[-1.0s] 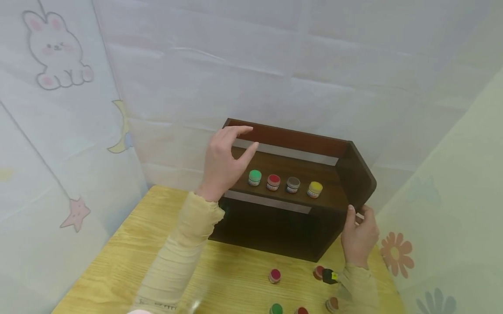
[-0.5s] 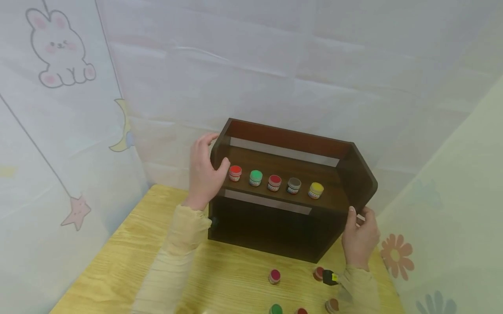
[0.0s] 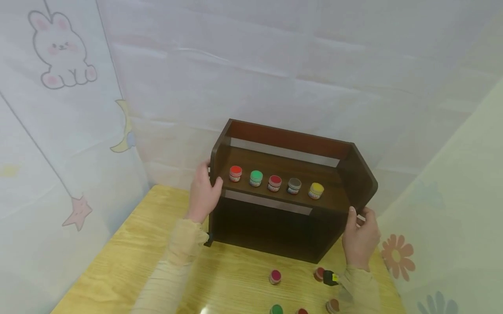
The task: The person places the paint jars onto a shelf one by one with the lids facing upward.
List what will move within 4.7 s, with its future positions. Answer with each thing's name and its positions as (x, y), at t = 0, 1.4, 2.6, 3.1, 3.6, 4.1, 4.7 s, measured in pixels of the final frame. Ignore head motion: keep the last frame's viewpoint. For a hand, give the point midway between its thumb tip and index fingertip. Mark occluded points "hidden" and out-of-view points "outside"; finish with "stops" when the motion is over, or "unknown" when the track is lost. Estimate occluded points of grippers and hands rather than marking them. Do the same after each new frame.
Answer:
paint jar with magenta lid: (275, 277) (275, 277) (275, 277) (275, 276) (275, 275) (273, 266) (269, 257)
right hand: (363, 210) (341, 237) (281, 271) (277, 279) (277, 279) (275, 269) (269, 261)

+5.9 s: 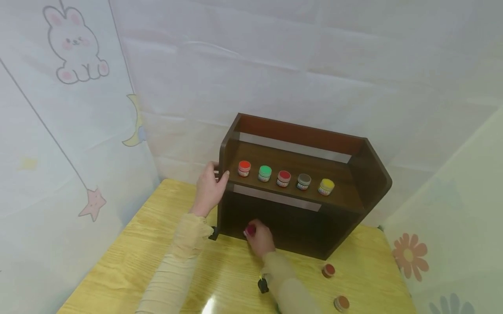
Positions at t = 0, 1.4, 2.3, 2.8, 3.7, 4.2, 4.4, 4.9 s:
paint jar with magenta lid: (250, 230) (239, 228) (234, 226) stops
right hand: (252, 230) (241, 227) (239, 228) (239, 229) (262, 224) (270, 223) (275, 223) (286, 223)

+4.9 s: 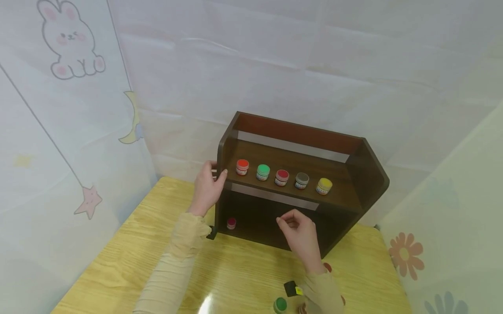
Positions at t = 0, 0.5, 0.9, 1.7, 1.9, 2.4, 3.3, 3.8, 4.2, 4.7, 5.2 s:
right hand: (284, 222) (294, 223) (304, 230) (312, 250) (310, 253) (305, 268) (286, 293) (282, 304) stops

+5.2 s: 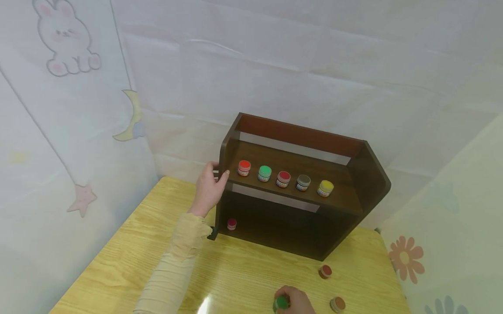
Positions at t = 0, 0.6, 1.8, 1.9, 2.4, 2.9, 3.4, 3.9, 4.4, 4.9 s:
paint jar with dark green lid: (281, 303) (279, 291) (282, 261) (283, 261) (285, 250) (287, 245) (285, 235) (281, 230) (277, 222) (273, 217)
right hand: (282, 307) (281, 293) (285, 265) (286, 263) (287, 252) (289, 247) (286, 236) (285, 230) (280, 222) (276, 219)

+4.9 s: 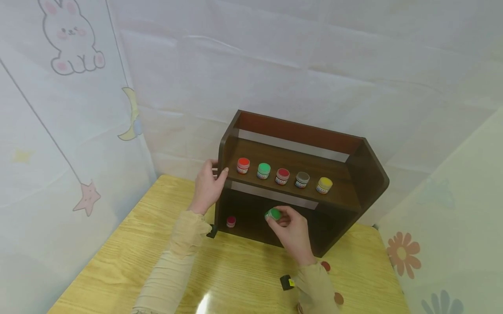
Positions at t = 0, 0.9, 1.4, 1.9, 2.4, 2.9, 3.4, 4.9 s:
paint jar with dark green lid: (273, 215) (262, 210) (259, 214) (255, 221) (252, 228) (251, 228) stops
right hand: (275, 216) (263, 211) (262, 215) (258, 222) (255, 229) (255, 229) (253, 227) (251, 226)

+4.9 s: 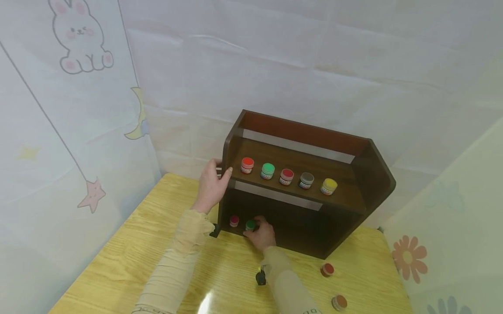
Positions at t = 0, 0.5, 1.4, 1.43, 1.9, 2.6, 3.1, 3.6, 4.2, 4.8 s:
right hand: (254, 226) (257, 223) (265, 219) (265, 219) (275, 217) (307, 217) (328, 226) (329, 248) (318, 273) (310, 299)

